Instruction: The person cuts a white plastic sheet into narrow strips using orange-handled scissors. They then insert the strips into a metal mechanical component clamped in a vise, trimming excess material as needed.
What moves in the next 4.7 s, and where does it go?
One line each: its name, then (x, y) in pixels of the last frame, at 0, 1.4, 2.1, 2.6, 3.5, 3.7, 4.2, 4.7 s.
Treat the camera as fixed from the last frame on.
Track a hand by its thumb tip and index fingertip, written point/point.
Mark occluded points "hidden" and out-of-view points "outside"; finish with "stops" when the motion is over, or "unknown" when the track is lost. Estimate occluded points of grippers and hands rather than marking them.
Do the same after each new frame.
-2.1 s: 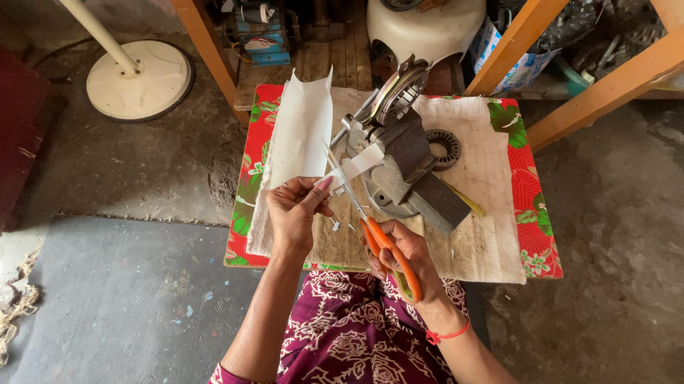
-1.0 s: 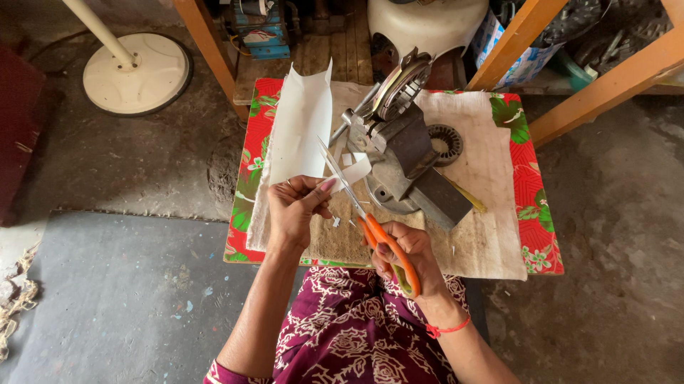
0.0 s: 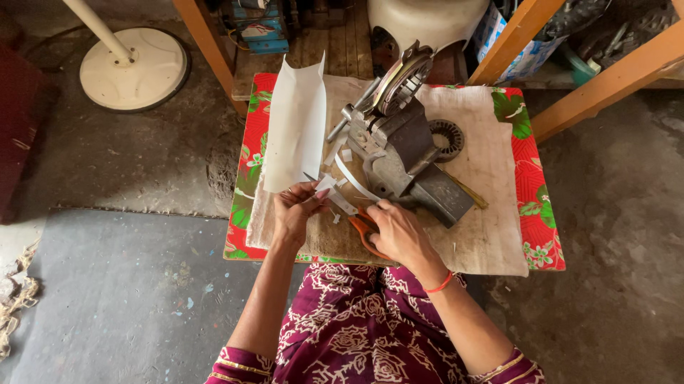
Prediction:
small white plastic piece: (326, 183) (377, 176) (389, 144) (396, 119) (401, 121) (403, 114) stops
left hand: (321, 193)/(319, 186) (370, 175)/(370, 173) (384, 150)/(384, 145) (398, 131)/(360, 79) (397, 139)/(386, 109) (395, 134)/(383, 106) (398, 137)/(386, 111) (399, 136)/(390, 107)
right hand: (375, 236)/(372, 211) (386, 187)/(381, 163) (397, 149)/(394, 143) (402, 125)/(405, 123) (400, 122)/(406, 124) (406, 120)/(410, 115) (409, 123)/(410, 120) (411, 121)/(412, 120)

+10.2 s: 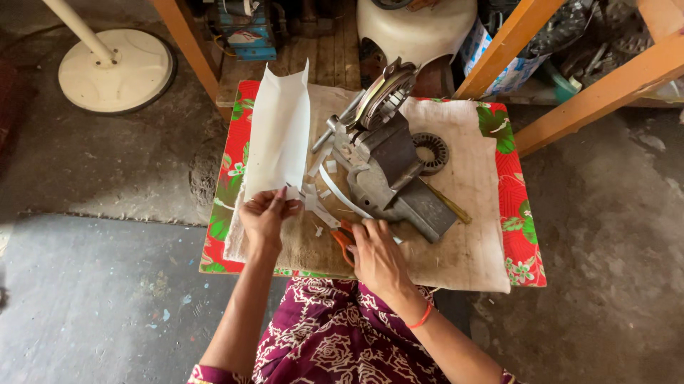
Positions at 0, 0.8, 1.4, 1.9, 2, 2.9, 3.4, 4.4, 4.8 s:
small white plastic piece: (292, 193) (295, 181) (311, 186) (318, 192) (319, 192) (320, 194) (320, 196) (338, 197) (369, 188)
left hand: (283, 190)/(285, 193) (291, 181)/(289, 175) (305, 191)/(306, 181) (312, 197)/(312, 185) (313, 197)/(313, 185) (312, 197)/(313, 188) (314, 200)/(316, 191) (331, 198)/(332, 186) (361, 192)/(364, 182)
right hand: (353, 244)/(357, 225) (359, 258)/(344, 232) (344, 265)/(343, 230) (350, 267)/(350, 228) (349, 267)/(351, 227) (352, 265)/(352, 231) (352, 262)/(353, 230) (355, 227)/(366, 196) (372, 213)/(376, 178)

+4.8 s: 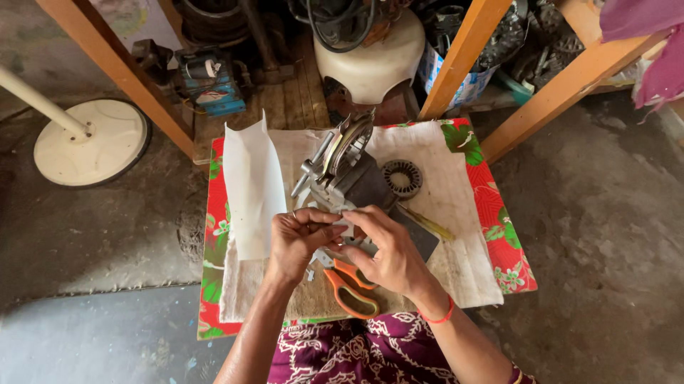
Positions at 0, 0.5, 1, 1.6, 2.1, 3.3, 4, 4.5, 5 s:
small white plastic piece: (344, 226) (349, 208) (356, 169) (351, 167) hidden hidden hidden hidden hidden
left hand: (338, 230)/(338, 220) (341, 210)/(339, 200) (335, 191)/(325, 185) (344, 177)/(323, 156) (343, 180)/(323, 162) (344, 178)/(330, 165) (345, 178)/(329, 164) (344, 180)/(333, 167) (343, 180)/(315, 148)
right hand: (350, 251)/(348, 218) (354, 218)/(353, 196) (368, 175)/(363, 169) (360, 165)/(361, 167) (353, 168)/(357, 170) (356, 179)/(354, 170) (358, 181)/(353, 171) (355, 182)/(351, 171) (373, 177)/(372, 166)

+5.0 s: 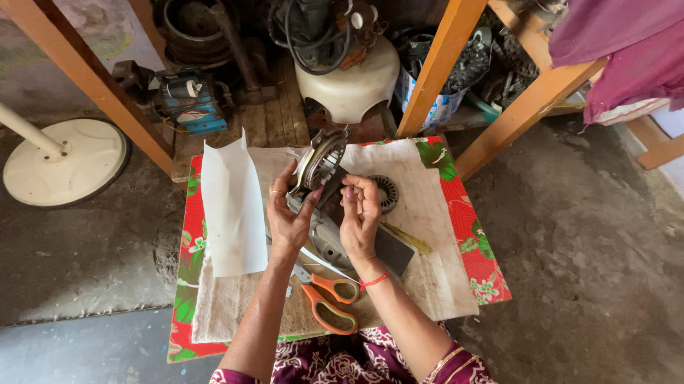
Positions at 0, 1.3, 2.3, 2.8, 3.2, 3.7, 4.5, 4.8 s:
steel vise handle: hidden (290, 179) (296, 166) (299, 163) hidden hidden (277, 192) (271, 197)
left hand: (321, 193)/(294, 163) (303, 161)/(296, 172) (322, 150)/(313, 153) (317, 137)/(317, 144) (334, 133)/(333, 133) (330, 157)/(327, 157) (278, 198)/(272, 199) (270, 199)/(267, 201)
right hand: (349, 189)/(348, 180) (343, 188)/(350, 173) (285, 176)/(350, 132) (287, 174)/(345, 129) (293, 178)/(355, 135) (296, 175)/(357, 131) (289, 176)/(344, 133) (289, 178)/(343, 136)

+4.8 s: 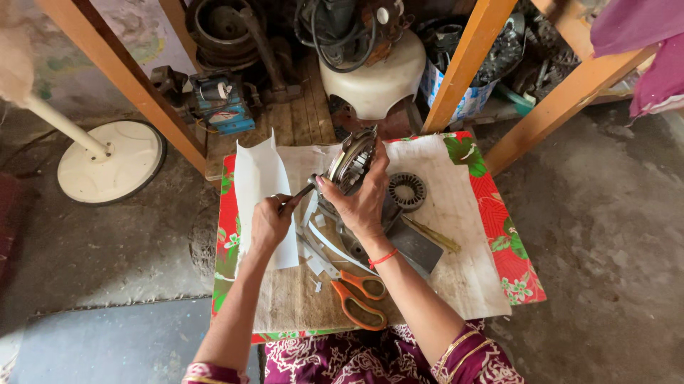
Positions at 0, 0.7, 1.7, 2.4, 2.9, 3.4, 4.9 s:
steel vise handle: (298, 196) (306, 155) (334, 142) stops
left hand: (297, 198)/(294, 200) (313, 139)/(309, 143) (352, 162)/(335, 120) (349, 149)/(327, 119) (343, 146)/(334, 132) (285, 176)/(296, 168) (313, 254)/(312, 253)
right hand: (318, 179)/(372, 135) (319, 185)/(382, 136) (326, 196)/(370, 124) (328, 202)/(396, 136) (330, 206)/(394, 135) (348, 189)/(396, 137) (337, 287)/(329, 267)

